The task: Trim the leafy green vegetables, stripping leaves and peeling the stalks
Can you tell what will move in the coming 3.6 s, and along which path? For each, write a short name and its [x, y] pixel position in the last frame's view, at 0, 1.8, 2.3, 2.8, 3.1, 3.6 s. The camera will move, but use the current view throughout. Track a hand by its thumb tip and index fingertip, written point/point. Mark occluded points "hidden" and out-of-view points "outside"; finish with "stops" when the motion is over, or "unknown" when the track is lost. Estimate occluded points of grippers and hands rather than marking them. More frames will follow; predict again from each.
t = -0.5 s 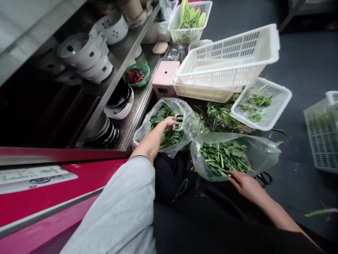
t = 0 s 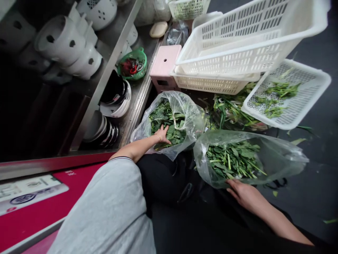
clear plastic bag of leaf trimmings: [240, 158] [241, 160] [245, 169] [269, 209] [252, 204] [252, 204]
bunch of leafy Chinese broccoli: [170, 125] [168, 126] [142, 119] [29, 85] hidden hidden
left hand: [170, 147]/[169, 128] [159, 137]/[162, 124] [113, 114]/[129, 99] outside unknown
right hand: [229, 186]/[225, 184] [223, 192]/[221, 189] [226, 197]/[224, 193] [249, 187]/[243, 175] unknown

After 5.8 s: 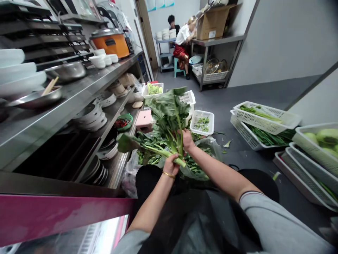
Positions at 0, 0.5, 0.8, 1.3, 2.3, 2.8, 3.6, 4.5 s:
bunch of leafy Chinese broccoli: [166, 131] [166, 132] [165, 132] [166, 134] [167, 138] [167, 139] [158, 136] [153, 139]

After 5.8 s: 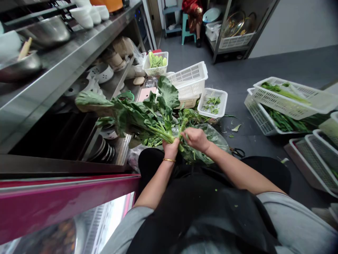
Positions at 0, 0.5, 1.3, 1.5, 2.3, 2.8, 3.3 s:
bunch of leafy Chinese broccoli: [152, 119] [182, 130] [171, 129] [165, 125] [161, 121] [174, 127] [183, 131]
left hand: [179, 137]/[175, 137] [179, 143]/[186, 141] [176, 139]/[177, 138] [174, 139]/[175, 138] [180, 144]/[178, 146] [174, 142]/[180, 141] [180, 145]/[189, 145]
right hand: [179, 137]/[184, 140] [185, 132]/[185, 133] [184, 139]/[189, 144] [190, 138]/[190, 135] [184, 123]/[187, 131] [197, 127]/[192, 123] [191, 124]/[188, 122]

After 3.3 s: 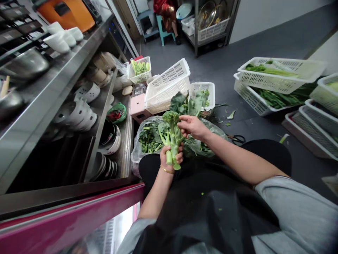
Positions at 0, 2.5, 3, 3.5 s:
bunch of leafy Chinese broccoli: [172, 132] [168, 136] [173, 135] [150, 133]
left hand: [172, 146]/[181, 144] [179, 148]/[179, 148] [180, 147]/[185, 145] [169, 143]/[167, 143]
right hand: [176, 124]/[175, 122] [178, 136]/[182, 139] unknown

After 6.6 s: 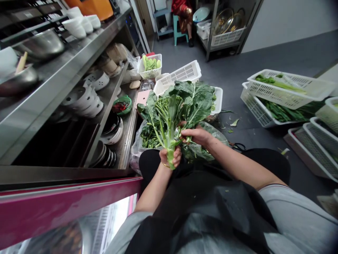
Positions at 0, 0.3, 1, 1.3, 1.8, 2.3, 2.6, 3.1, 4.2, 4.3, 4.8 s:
bunch of leafy Chinese broccoli: [169, 123] [168, 124] [157, 127] [164, 125] [163, 126] [166, 128] [175, 126] [177, 130] [177, 134] [175, 133] [183, 137]
left hand: [165, 146]/[174, 151] [167, 147]/[178, 148] [172, 144]/[173, 142] [183, 147]/[180, 147] [177, 147]/[178, 144] [176, 149]/[179, 145] [184, 154]/[186, 149] [181, 153]/[185, 151] [183, 148]/[184, 149] [181, 149]/[184, 149] [186, 152]/[190, 150]
right hand: [182, 133]/[178, 128] [175, 126]/[177, 129] unknown

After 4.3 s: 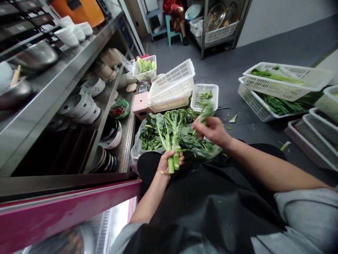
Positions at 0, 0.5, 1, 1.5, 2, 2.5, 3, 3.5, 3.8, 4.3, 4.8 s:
bunch of leafy Chinese broccoli: [169, 134] [177, 138] [169, 138] [153, 131] [173, 137] [163, 122] [188, 124] [198, 116] [178, 124] [183, 118] [179, 115]
trimmed broccoli stalk with florets: hidden hidden hidden hidden hidden [180, 122] [256, 142] hidden hidden hidden hidden
left hand: [175, 150]/[180, 149] [180, 153]/[185, 150] [172, 146]/[177, 148] [181, 148]/[174, 142] [180, 148]/[181, 146] [181, 140]/[178, 136] [201, 150]/[198, 145] [195, 140]/[198, 142] [179, 133]/[180, 138] [187, 142]/[183, 136] [184, 143]/[177, 133]
right hand: [191, 130]/[189, 132] [183, 134]/[188, 136] [183, 143]/[183, 144] [177, 128]/[180, 133] [178, 137]/[178, 138] [202, 111]/[205, 111] [257, 135]/[247, 141] unknown

